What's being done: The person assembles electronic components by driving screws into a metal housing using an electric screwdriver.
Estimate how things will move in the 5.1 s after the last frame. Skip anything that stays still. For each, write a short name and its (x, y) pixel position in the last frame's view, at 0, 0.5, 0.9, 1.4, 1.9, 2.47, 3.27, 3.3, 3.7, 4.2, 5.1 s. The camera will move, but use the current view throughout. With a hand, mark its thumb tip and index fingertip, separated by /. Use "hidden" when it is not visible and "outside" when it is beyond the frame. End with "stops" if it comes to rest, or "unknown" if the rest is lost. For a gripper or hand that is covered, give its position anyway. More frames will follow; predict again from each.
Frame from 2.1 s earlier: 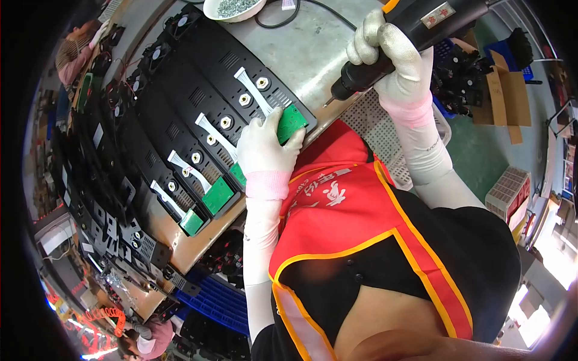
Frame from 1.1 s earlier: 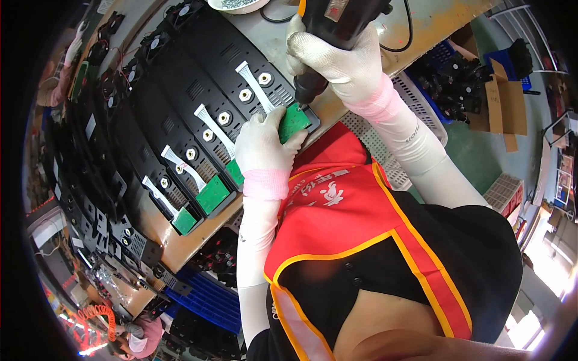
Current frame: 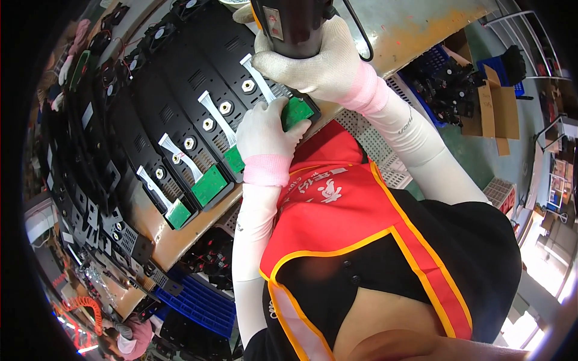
black and orange electric screwdriver: (294, 25) (297, 21) (358, 13) (378, 15) (331, 17) (324, 18) (311, 25) (313, 26) (318, 23) stops
left hand: (302, 123)/(284, 103) (299, 123)/(282, 104) (299, 124)/(282, 103) (295, 127)/(280, 104) (298, 126)/(282, 106) (300, 124)/(283, 105) (290, 153)/(312, 152) (287, 150)/(311, 148) (282, 146)/(306, 144) (272, 129)/(290, 155) (263, 133)/(293, 159)
right hand: (256, 59)/(246, 30) (255, 51)/(249, 31) outside (348, 4)/outside (292, 39)/(292, 30) (285, 44)/(280, 32) (274, 55)/(265, 31) (274, 54)/(264, 28) (279, 52)/(277, 41) (280, 46)/(279, 39) (280, 50)/(278, 36)

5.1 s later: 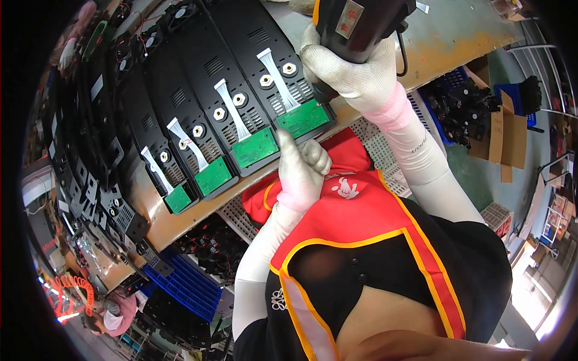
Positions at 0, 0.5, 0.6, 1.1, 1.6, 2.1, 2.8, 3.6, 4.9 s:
black and orange electric screwdriver: (352, 32) (345, 33) (342, 34) (446, 55) (413, 102) (379, 110) (396, 108) (339, 32) (267, 58)
small silver screw: hidden hidden hidden hidden hidden (314, 154) (321, 149) (287, 122) hidden
left hand: (275, 131)/(301, 161) (284, 128)/(300, 156) (284, 128)/(301, 155) (304, 145)/(326, 150) (299, 160)/(318, 162) (292, 159)/(308, 163) (303, 156)/(317, 156) (291, 136)/(297, 159) (297, 134)/(302, 155)
right hand: (307, 55)/(307, 40) (298, 58)/(293, 31) (297, 62)/(290, 32) (425, 47)/(418, 41) (407, 103)/(393, 108) (355, 120)/(346, 116) (362, 118)/(355, 94) (297, 39)/(294, 12) (234, 90)/(216, 70)

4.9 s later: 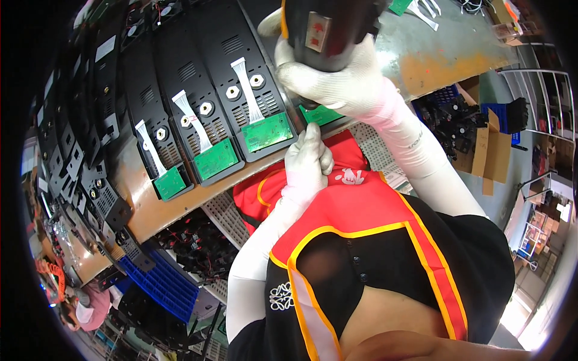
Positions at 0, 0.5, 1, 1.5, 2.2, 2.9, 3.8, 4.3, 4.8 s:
black and orange electric screwdriver: (325, 36) (440, 95) (425, 107) (411, 106) (403, 104) (409, 104) (418, 99) (406, 91) (413, 60)
small silver screw: hidden hidden hidden hidden (304, 161) (308, 157) hidden hidden (318, 141)
left hand: (310, 125)/(313, 146) (316, 157)/(327, 155) (304, 161)/(313, 154) (302, 159)/(304, 155) (295, 156)/(306, 163) (301, 154)/(313, 162) (303, 161)/(311, 153) (304, 155)/(315, 155) (281, 156)/(297, 158)
right hand: (281, 59)/(269, 34) (447, 89)/(433, 77) (409, 105)/(396, 75) (390, 116)/(384, 113) (379, 120)/(367, 85) (386, 119)/(378, 60) (396, 108)/(383, 84) (372, 96)/(366, 90) (384, 64)/(370, 46)

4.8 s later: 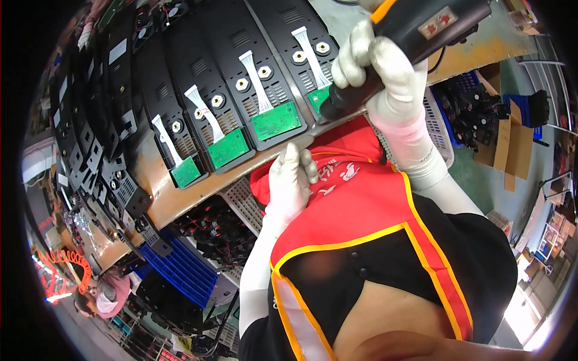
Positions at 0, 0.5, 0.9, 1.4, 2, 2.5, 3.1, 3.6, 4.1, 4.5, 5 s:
black and orange electric screwdriver: (406, 41) (354, 19) (347, 15) (343, 19) (332, 24) (353, 26) (377, 34) (386, 46) (392, 52) (396, 50) (399, 55)
small silver screw: (313, 127) (291, 104) (291, 101) (291, 100) hidden hidden hidden hidden hidden hidden hidden
left hand: (291, 144)/(308, 146) (255, 132)/(283, 145) (269, 123)/(280, 136) (268, 124)/(278, 142) (276, 118)/(285, 128) (291, 132)/(303, 128) (295, 125)/(306, 109) (298, 122)/(312, 125) (299, 114)/(317, 125) (296, 116)/(310, 121) (301, 115)/(314, 117)
right hand: (376, 47)/(361, 29) (307, 30)/outside (303, 31)/outside (300, 34)/outside (280, 54)/(278, 22) (328, 29)/(295, 7) (359, 30)/(343, 25) (370, 49)/(343, 2) (372, 52)/(351, 20) (375, 52)/outside (379, 56)/outside

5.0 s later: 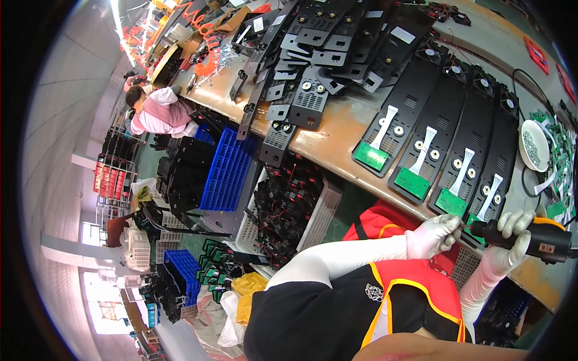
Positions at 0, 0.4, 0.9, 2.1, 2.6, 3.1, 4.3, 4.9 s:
black and orange electric screwdriver: (528, 239) (529, 243) (528, 243) (539, 245) (533, 222) (535, 214) (510, 182) (515, 189)
left hand: (457, 217)/(459, 226) (457, 221)/(463, 224) (458, 223)/(461, 227) (432, 212)/(432, 228) (441, 214)/(448, 198) (446, 216)/(451, 193) (448, 218)/(451, 196) (425, 203)/(434, 215)
right hand: (525, 232)/(539, 201) (527, 237)/(537, 212) (525, 238)/(539, 208) (532, 238)/(538, 223) (518, 200)/(527, 185) (514, 203)/(537, 188) (485, 176)/(494, 155) (488, 180)/(498, 161)

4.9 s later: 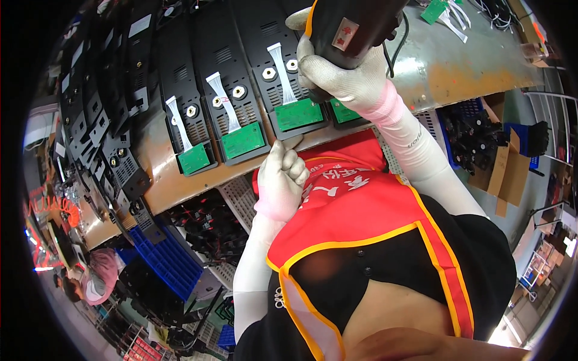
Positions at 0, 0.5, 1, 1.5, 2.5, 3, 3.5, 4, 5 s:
black and orange electric screwdriver: (348, 38) (361, 36) (363, 37) (363, 37) (351, 29) (388, 29) (423, 60) (412, 71) (399, 68)
left hand: (276, 141)/(299, 137) (278, 117)/(293, 130) (276, 120)/(292, 133) (275, 120)/(291, 130) (276, 120)/(287, 131) (277, 120)/(291, 142) (302, 151)/(312, 143) (308, 141)/(321, 136) (297, 139)/(315, 140)
right hand: (296, 67)/(289, 33) (314, 58)/(309, 22) (307, 61)/(301, 28) (308, 61)/(303, 31) (304, 53)/(297, 33) (351, 29)/outside (408, 58)/(399, 62) (395, 68)/(389, 88) (378, 69)/(368, 76)

